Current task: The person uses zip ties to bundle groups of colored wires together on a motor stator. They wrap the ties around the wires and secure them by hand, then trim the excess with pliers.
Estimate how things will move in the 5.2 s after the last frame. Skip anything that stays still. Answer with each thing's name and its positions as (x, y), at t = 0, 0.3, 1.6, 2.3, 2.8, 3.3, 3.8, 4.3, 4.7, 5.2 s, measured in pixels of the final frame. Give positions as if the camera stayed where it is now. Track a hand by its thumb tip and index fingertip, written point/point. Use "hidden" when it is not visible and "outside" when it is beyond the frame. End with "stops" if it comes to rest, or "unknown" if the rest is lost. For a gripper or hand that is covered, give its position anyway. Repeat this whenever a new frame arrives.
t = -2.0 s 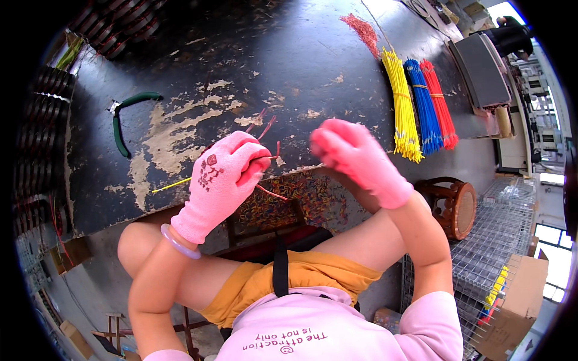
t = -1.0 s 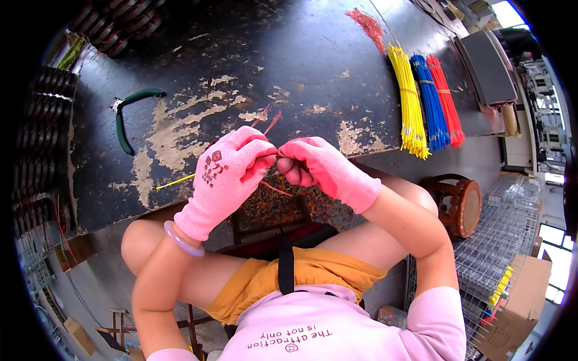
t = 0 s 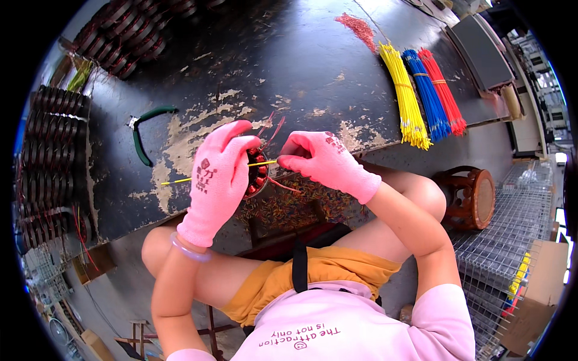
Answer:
yellow lead wire: (219, 172) (236, 170) (233, 171) (233, 172) (235, 170) (225, 174) (216, 178) (205, 182) (201, 171) (206, 171)
blue lead wire: hidden hidden hidden hidden hidden hidden (332, 150) (227, 167) (225, 164) (203, 176)
right hand: (281, 161)/(288, 158) (340, 135)/(342, 132) (435, 118)/(439, 121) (439, 115)/(440, 117) (439, 128)/(441, 129) (450, 128)/(450, 128) (370, 156)/(372, 144) (268, 147)/(271, 150) (288, 156)/(287, 149) (285, 146)/(280, 140)

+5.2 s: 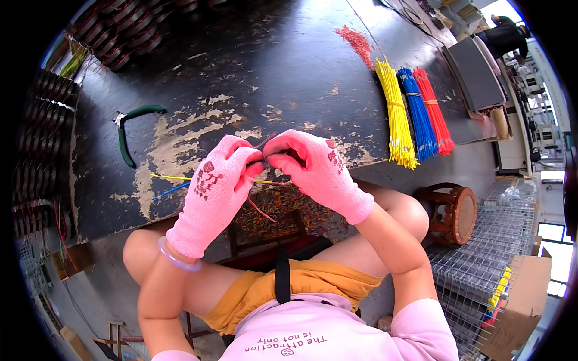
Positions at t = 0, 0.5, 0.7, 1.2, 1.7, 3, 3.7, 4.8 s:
yellow lead wire: (191, 179) (197, 178) (199, 176) (199, 175) (199, 174) (199, 175) (198, 177) (232, 181)
blue lead wire: (188, 184) (195, 182) (197, 180) (199, 179) (198, 178) (197, 179) (198, 180) (221, 175)
left hand: (255, 170)/(256, 158) (263, 174)/(262, 164) (264, 172)/(264, 164) (265, 173)/(262, 164) (263, 173)/(263, 167) (263, 175)/(264, 167) (264, 175)/(264, 168) (229, 166)/(242, 153)
right hand: (274, 159)/(269, 152) (280, 172)/(278, 147) (277, 172)/(275, 164) (277, 165)/(276, 157) (281, 170)/(276, 176) (281, 178)/(285, 170) (305, 164)/(312, 155) (443, 140)/(451, 143)

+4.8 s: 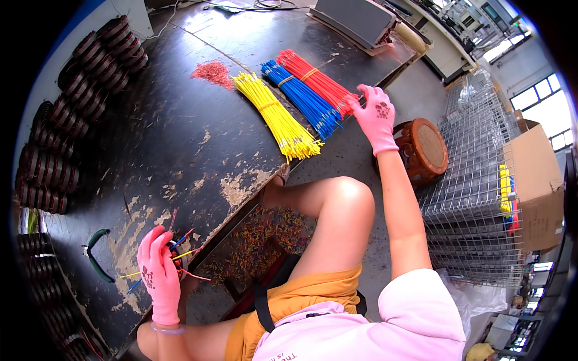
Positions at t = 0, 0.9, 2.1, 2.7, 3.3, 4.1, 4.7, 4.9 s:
yellow lead wire: (174, 258) (174, 256) (139, 271) (137, 264) (142, 265) stops
blue lead wire: (162, 260) (161, 260) (156, 267) (138, 274) (143, 272) stops
red lead wire: hidden (328, 83) (153, 262) (139, 278) (145, 277) stops
left hand: (164, 250)/(166, 235) (163, 249)/(167, 234) (165, 239)/(157, 228) (175, 243)/(170, 238) (181, 241)/(177, 237) stops
right hand: (346, 98)/(359, 95) (371, 102)/(373, 103) (178, 231)/(178, 228) (180, 228)/(175, 225) (188, 236)/(175, 222) (185, 229)/(186, 218) (190, 235)/(185, 228) (189, 231)/(195, 236)

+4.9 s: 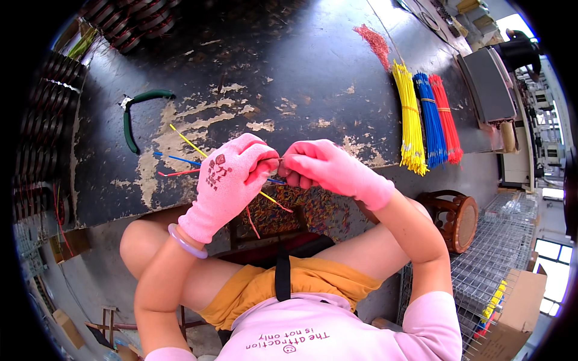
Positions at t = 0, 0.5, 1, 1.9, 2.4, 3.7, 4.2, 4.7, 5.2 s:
round motor stator with copper windings: hidden hidden hidden hidden hidden (244, 175) (237, 162) (230, 149) (229, 147)
yellow lead wire: (205, 156) (206, 156) (206, 154) (207, 156) (209, 155) (245, 173) (198, 148) (228, 147) (222, 141)
blue lead wire: (199, 164) (199, 164) (198, 161) (201, 164) (202, 162) (249, 171) (198, 170) (233, 145) (228, 142)
red lead wire: (198, 171) (199, 171) (199, 169) (200, 175) (201, 172) (255, 160) (245, 149) (236, 138) (228, 135)
green-handled cutting pliers: (135, 109) (135, 109) (135, 109) (135, 109) (135, 109) (135, 109) (141, 101) (328, 108) (308, 162)
left hand: (269, 164)/(271, 157) (268, 165)/(271, 157) (270, 162)/(271, 155) (271, 167)/(272, 160) (270, 167)/(272, 162) (245, 203)/(256, 142) (272, 185)/(265, 139) (234, 178)/(240, 117) (226, 178)/(238, 112)
right hand: (288, 159)/(284, 167) (289, 156)/(293, 145) (287, 167)/(291, 154) (284, 171)/(286, 168) (284, 167)/(284, 169) (245, 110)/(265, 105) (143, 136)/(163, 111) (329, 125)/(305, 121) (312, 176)/(303, 182)

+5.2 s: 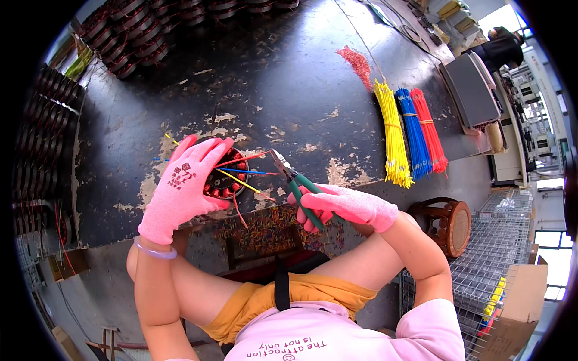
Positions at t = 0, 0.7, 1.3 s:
right hand: (300, 198)/(294, 204) (295, 184)/(293, 197) (298, 183)/(293, 198)

